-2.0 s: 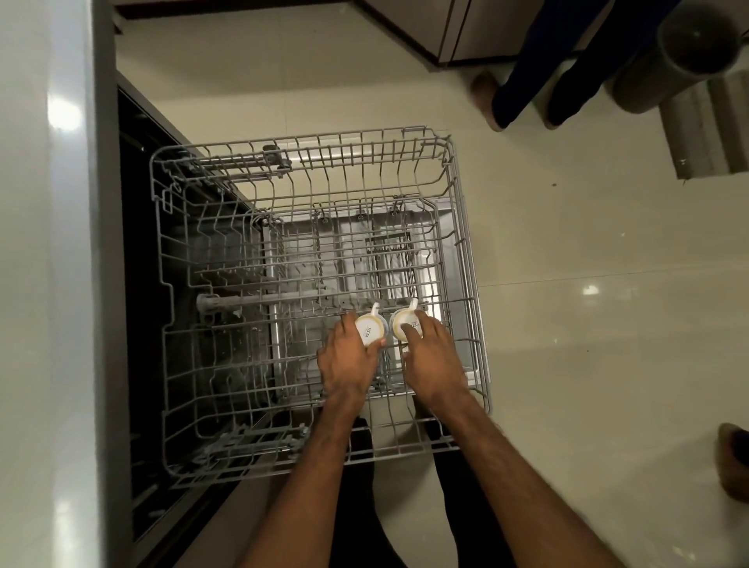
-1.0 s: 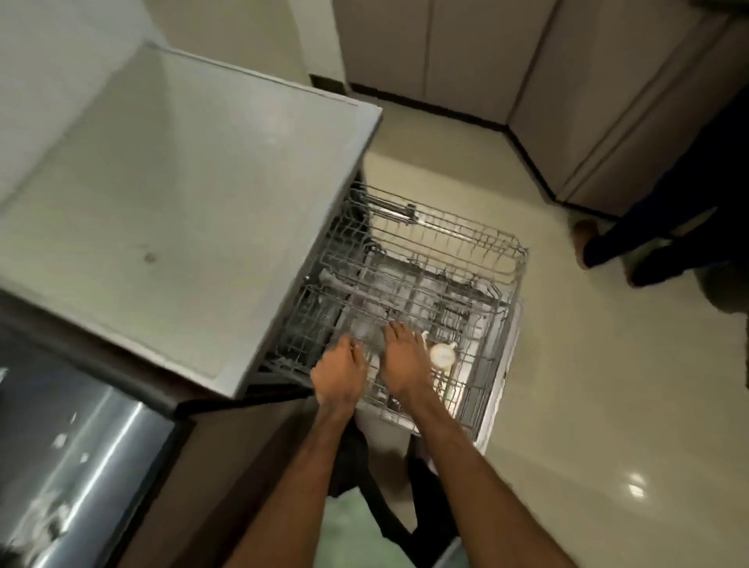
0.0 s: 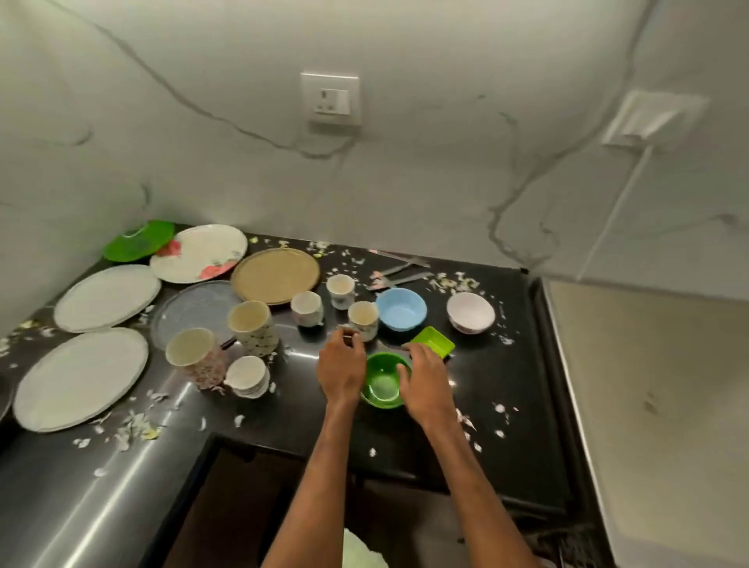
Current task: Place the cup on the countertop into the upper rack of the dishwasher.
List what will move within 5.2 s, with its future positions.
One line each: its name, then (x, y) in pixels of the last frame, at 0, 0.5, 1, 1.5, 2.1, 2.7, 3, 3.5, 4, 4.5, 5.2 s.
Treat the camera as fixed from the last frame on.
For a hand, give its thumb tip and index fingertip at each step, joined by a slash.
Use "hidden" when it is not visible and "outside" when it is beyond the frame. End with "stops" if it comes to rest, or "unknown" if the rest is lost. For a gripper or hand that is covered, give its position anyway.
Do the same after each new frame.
small white patterned teacup: (248, 377) (272, 383) (264, 366) (359, 329) (591, 428) outside outside outside outside outside outside
left hand: (355, 335)/(354, 336) (262, 328)/(262, 330) (242, 333)/(245, 331) (333, 308)/(351, 319) (587, 410)/(582, 422) outside outside outside outside outside outside
right hand: (399, 366)/(403, 348) (266, 391)/(270, 349) (251, 388)/(263, 355) (339, 344)/(370, 315) (593, 436)/(597, 427) outside outside outside outside outside outside

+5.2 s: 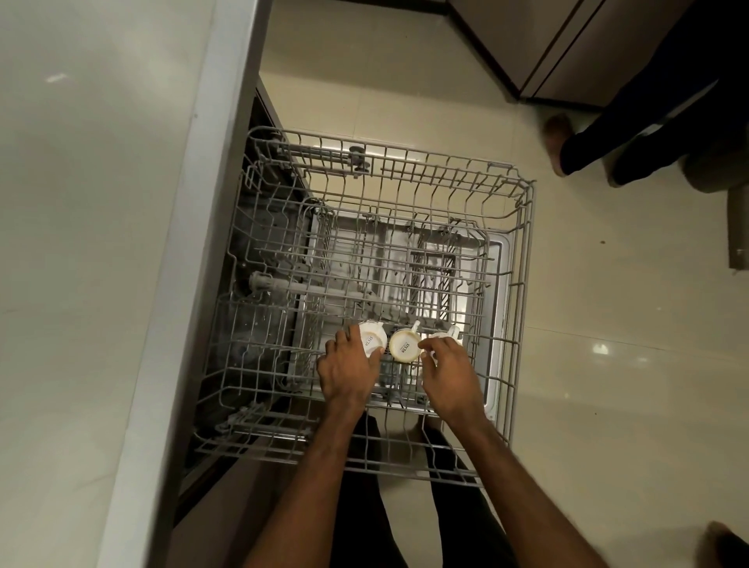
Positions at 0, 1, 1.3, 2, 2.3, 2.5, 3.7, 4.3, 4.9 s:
small floral cup with cream interior: outside outside outside outside outside outside outside (325, 380) (327, 335)
left hand: (380, 346)/(353, 325) (382, 360)/(347, 327) (364, 387)/(349, 373) outside outside outside outside (350, 393)/(311, 362) (340, 346)/(321, 312)
right hand: (425, 352)/(420, 343) (419, 373)/(418, 351) (393, 394)/(385, 368) outside outside outside outside (400, 416)/(389, 359) (370, 374)/(364, 328)

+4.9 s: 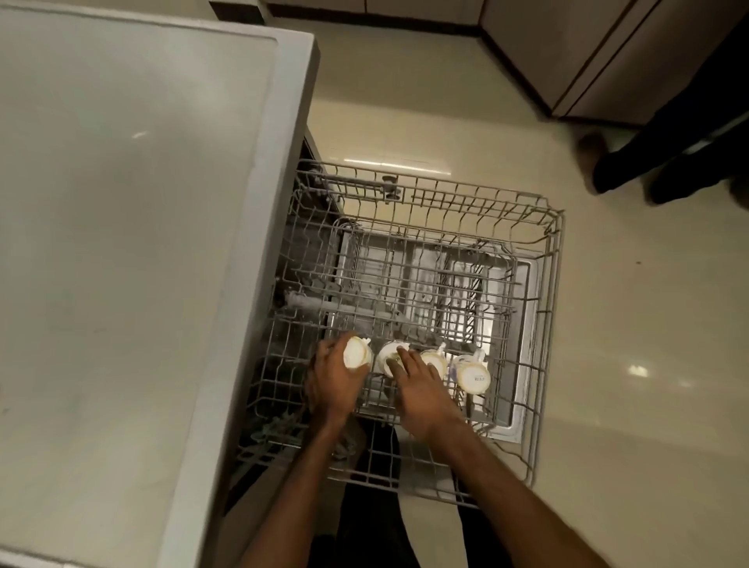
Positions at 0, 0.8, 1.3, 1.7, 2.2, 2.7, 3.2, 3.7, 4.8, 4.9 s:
left hand: (369, 366)/(352, 332) (367, 377)/(350, 342) (370, 366)/(353, 332) (370, 371)/(347, 333) (321, 405)/(320, 402) outside outside outside outside outside
right hand: (396, 394)/(392, 349) (390, 393)/(383, 348) (390, 394)/(383, 348) (391, 392)/(383, 348) (340, 414)/(325, 378) outside outside outside outside outside

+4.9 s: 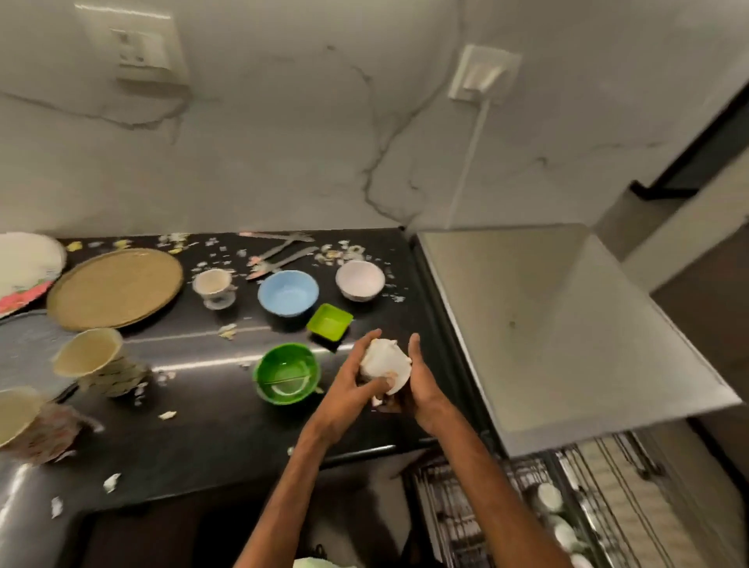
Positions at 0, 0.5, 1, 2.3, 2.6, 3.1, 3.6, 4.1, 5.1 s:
small white teacup: (385, 365) (576, 460) (587, 508) (534, 468) stops
left hand: (395, 384)/(381, 336) (612, 494)/(601, 436) (605, 533)/(586, 491) (531, 486)/(540, 462) (529, 485)/(540, 459) (527, 482)/(535, 449) (526, 477)/(532, 455) (577, 487)/(570, 482) (199, 414)/(205, 405)
right hand: (415, 336)/(367, 365) (606, 440)/(550, 449) (621, 548)/(609, 551) (546, 520)/(552, 488) (546, 521)/(558, 487) (547, 524)/(556, 490) (552, 523)/(559, 490) (572, 503)/(576, 473) (248, 374)/(249, 341)

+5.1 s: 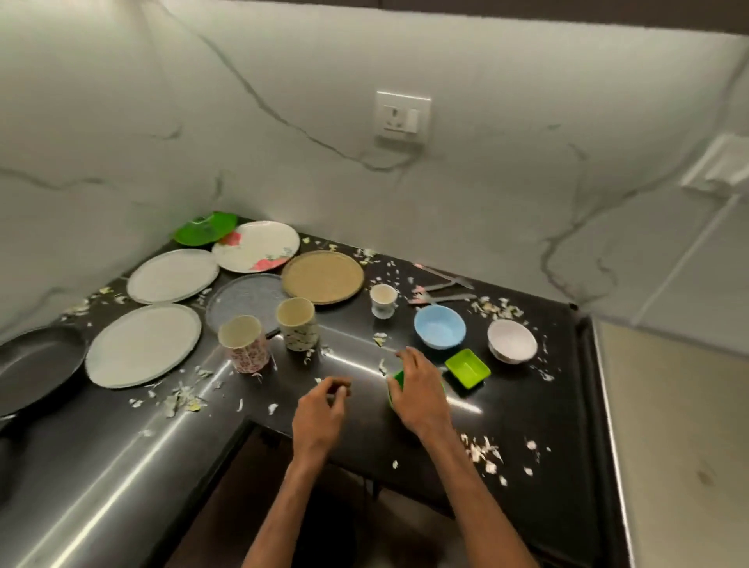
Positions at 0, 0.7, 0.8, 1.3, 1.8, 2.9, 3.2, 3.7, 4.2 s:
small white footed cup with blue flowers: (383, 300) (372, 298) (368, 307) (428, 362) outside outside outside outside outside
left hand: (345, 389)/(352, 384) (324, 358)/(331, 355) (329, 357)/(335, 351) (430, 388)/(425, 348) outside outside outside outside outside
right hand: (389, 377)/(398, 351) (367, 313)/(371, 290) (363, 319)/(366, 299) (445, 346)/(433, 364) outside outside outside outside outside

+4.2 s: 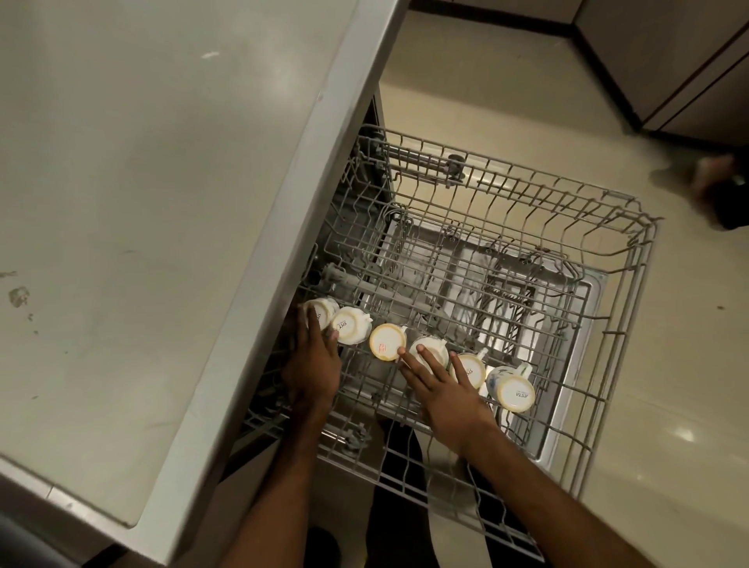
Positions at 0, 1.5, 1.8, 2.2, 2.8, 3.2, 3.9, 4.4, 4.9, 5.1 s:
left hand: (336, 331)/(312, 306) (402, 439)/(381, 404) outside/(253, 567) outside outside outside unknown
right hand: (427, 410)/(408, 360) (439, 467)/(432, 412) outside outside outside outside unknown

